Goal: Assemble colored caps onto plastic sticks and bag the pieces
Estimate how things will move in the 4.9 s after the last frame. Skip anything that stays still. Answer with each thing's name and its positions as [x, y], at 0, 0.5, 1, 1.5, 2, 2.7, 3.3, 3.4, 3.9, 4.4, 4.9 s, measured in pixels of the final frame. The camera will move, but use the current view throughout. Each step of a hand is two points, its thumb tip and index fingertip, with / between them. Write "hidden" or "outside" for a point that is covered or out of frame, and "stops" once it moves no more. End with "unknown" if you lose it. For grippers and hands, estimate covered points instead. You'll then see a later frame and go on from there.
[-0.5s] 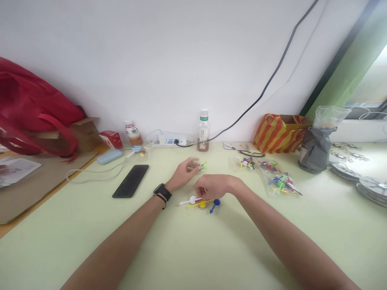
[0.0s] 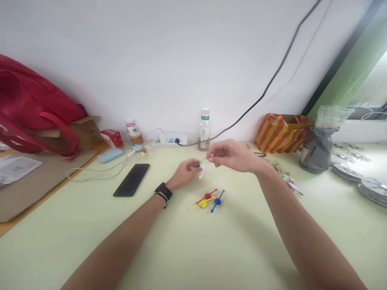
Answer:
white plastic spinner arrow: [205, 165] [211, 141] [207, 145] [208, 145] [201, 164] [200, 165] [199, 166] [198, 167] [193, 162] [198, 168] [200, 168]
red plastic spinner arrow: [207, 196] [207, 196] [207, 196] [207, 196] [207, 196] [207, 196] [207, 196] [207, 196] [207, 196] [209, 179] [216, 146]
left hand: [204, 170]/[204, 167] [204, 174]/[204, 165] [205, 177]/[207, 165] [206, 179]/[205, 173] [206, 178]/[205, 169] [205, 176]/[199, 154] [206, 177]/[203, 158] [206, 177]/[205, 163] [201, 170]/[196, 158] [205, 177]/[202, 167] [205, 176]/[203, 165]
right hand: [211, 161]/[209, 163] [221, 137]/[219, 139] [216, 145]/[211, 146] [217, 143]/[208, 144] [210, 158]/[204, 160] [214, 153]/[211, 156] [210, 155]/[208, 158] [209, 156]/[207, 159] [215, 183]/[213, 183] [219, 173]/[217, 177] [225, 140]/[223, 141]

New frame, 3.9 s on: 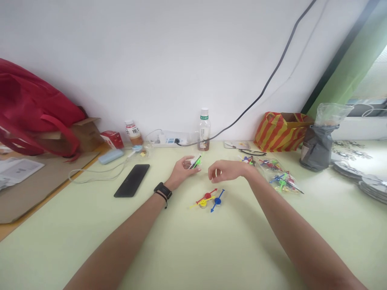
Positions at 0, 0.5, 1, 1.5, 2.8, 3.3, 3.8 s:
small clear plastic bag: [196, 163] [201, 168] [203, 168] [204, 170] [204, 170] [209, 171] [208, 173]
white plastic spinner arrow: [193, 162] [199, 168] [200, 168] hidden hidden hidden hidden
red plastic spinner arrow: [207, 196] [210, 179] [215, 146] [215, 150] [209, 168] [212, 169] [209, 171]
left hand: [201, 170]/[196, 158] [205, 176]/[202, 167] [205, 176]/[203, 165] [205, 176]/[204, 165] [206, 177]/[205, 166] [210, 179]/[207, 165] [209, 177]/[205, 172]
right hand: [215, 182]/[213, 182] [219, 172]/[217, 176] [225, 139]/[222, 140] [223, 143]/[218, 143] [213, 157]/[217, 164] [211, 153]/[224, 161] [208, 168]/[211, 166]

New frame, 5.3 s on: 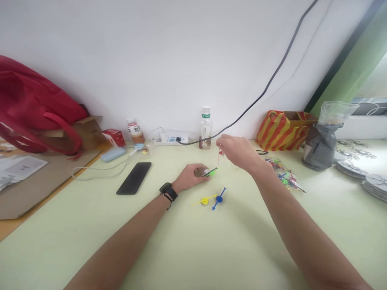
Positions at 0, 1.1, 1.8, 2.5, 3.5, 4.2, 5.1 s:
small clear plastic bag: [209, 172] [206, 169] [209, 167] [209, 171] [207, 169] [198, 163] [201, 168]
red plastic spinner arrow: [220, 152] [204, 166] [206, 164] [203, 167] [203, 169] [196, 163] [198, 167]
blue plastic spinner arrow: [220, 199] [220, 199] [220, 199] [220, 199] [220, 199] [219, 199] [217, 141]
left hand: [209, 179]/[209, 172] [207, 175]/[207, 171] [209, 172]/[206, 160] [211, 176]/[209, 168] [209, 175]/[207, 171] [205, 169]/[201, 164] [206, 175]/[204, 169]
right hand: [226, 145]/[221, 149] [214, 150]/[215, 158] [209, 150]/[218, 159] [202, 163]/[211, 170] [207, 154]/[219, 163] [230, 198]/[224, 191] [227, 137]/[223, 139]

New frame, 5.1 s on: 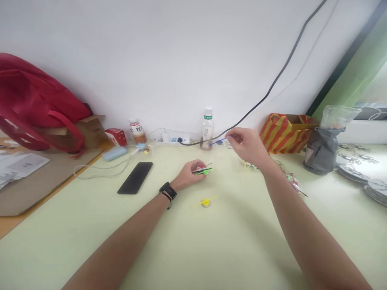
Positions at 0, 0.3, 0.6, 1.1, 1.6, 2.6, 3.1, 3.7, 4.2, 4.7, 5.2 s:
small clear plastic bag: [203, 169] [204, 170] [204, 169] [205, 167] [206, 171] [205, 160] [206, 163] [207, 167] [208, 170] [196, 150] [198, 157]
red plastic spinner arrow: [200, 168] [200, 169] hidden hidden hidden hidden hidden hidden [208, 171] [194, 150] [198, 156]
blue plastic spinner arrow: [220, 142] [219, 149] [212, 157] [211, 160] [210, 168] hidden hidden [209, 162] [212, 169] [198, 148] [202, 152]
yellow plastic spinner arrow: [206, 202] [206, 202] [206, 202] [206, 202] [206, 202] [206, 202] [203, 175] [205, 160] [203, 171] [189, 151] [193, 156]
left hand: [208, 177]/[206, 170] [211, 176]/[205, 171] [211, 173]/[206, 165] [211, 175]/[206, 165] [212, 179]/[210, 167] [208, 174]/[207, 164] [207, 175]/[204, 167] [211, 175]/[208, 164] [209, 166]/[208, 160] [191, 139]/[188, 140] [195, 146]/[190, 147]
right hand: [230, 139]/[226, 141] [228, 142]/[225, 142] [218, 150]/[217, 152] [210, 152]/[211, 152] [210, 162]/[213, 162] [199, 187]/[200, 184] [198, 168]/[198, 168] [208, 150]/[209, 153] [213, 155]/[214, 159] [211, 146]/[214, 149] [207, 166]/[208, 165]

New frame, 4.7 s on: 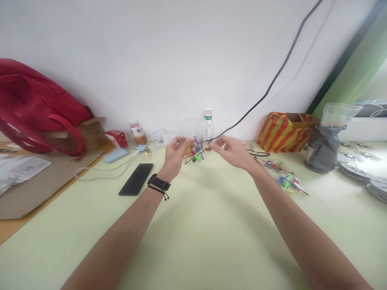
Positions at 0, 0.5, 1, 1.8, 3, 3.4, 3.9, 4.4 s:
small clear plastic bag: [195, 151] [198, 158] [206, 167] [204, 170] [202, 163] stops
red plastic spinner arrow: [193, 151] [198, 156] [207, 169] [205, 172] [202, 166] stops
blue plastic spinner arrow: [198, 149] [202, 152] [211, 166] [210, 170] [207, 164] stops
yellow plastic spinner arrow: [189, 152] [193, 157] [201, 171] [198, 173] [196, 166] stops
left hand: [191, 140]/[188, 141] [194, 147]/[190, 148] [204, 153]/[203, 153] [203, 151]/[202, 153] [198, 156]/[196, 150] stops
right hand: [211, 147]/[214, 149] [207, 167]/[208, 166] [208, 154]/[208, 155] [216, 163]/[219, 168] [211, 157]/[209, 150] [211, 153]/[210, 151] stops

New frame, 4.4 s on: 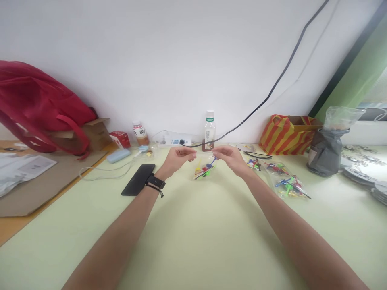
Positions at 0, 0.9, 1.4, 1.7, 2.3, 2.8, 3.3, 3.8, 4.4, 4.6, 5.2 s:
small clear plastic bag: [204, 167] [203, 166] [204, 165] [203, 168] [206, 170] [209, 177] [234, 179] [248, 177] [258, 174] [261, 181] [261, 181]
red plastic spinner arrow: [204, 169] [204, 167] [204, 166] [202, 168] [205, 170] [210, 175] hidden hidden hidden hidden hidden
blue plastic spinner arrow: [209, 166] [208, 164] [208, 162] [207, 165] [211, 168] [215, 171] hidden hidden hidden hidden hidden
yellow plastic spinner arrow: [198, 170] [197, 169] [198, 166] [196, 170] [198, 171] [203, 177] [229, 178] hidden hidden hidden hidden
left hand: [197, 156]/[197, 153] [196, 155]/[197, 153] [199, 156]/[199, 157] [197, 157]/[197, 156] [203, 161]/[203, 159] [204, 164]/[202, 168] [210, 169]/[207, 170] [202, 169]/[200, 173] [202, 169]/[199, 174] [202, 170]/[201, 175] [205, 198]/[207, 182]
right hand: [213, 154]/[212, 152] [214, 154]/[212, 153] [212, 153]/[211, 155] [212, 156]/[210, 156] [207, 161]/[209, 165] [215, 166]/[223, 168] [230, 176]/[230, 175] unknown

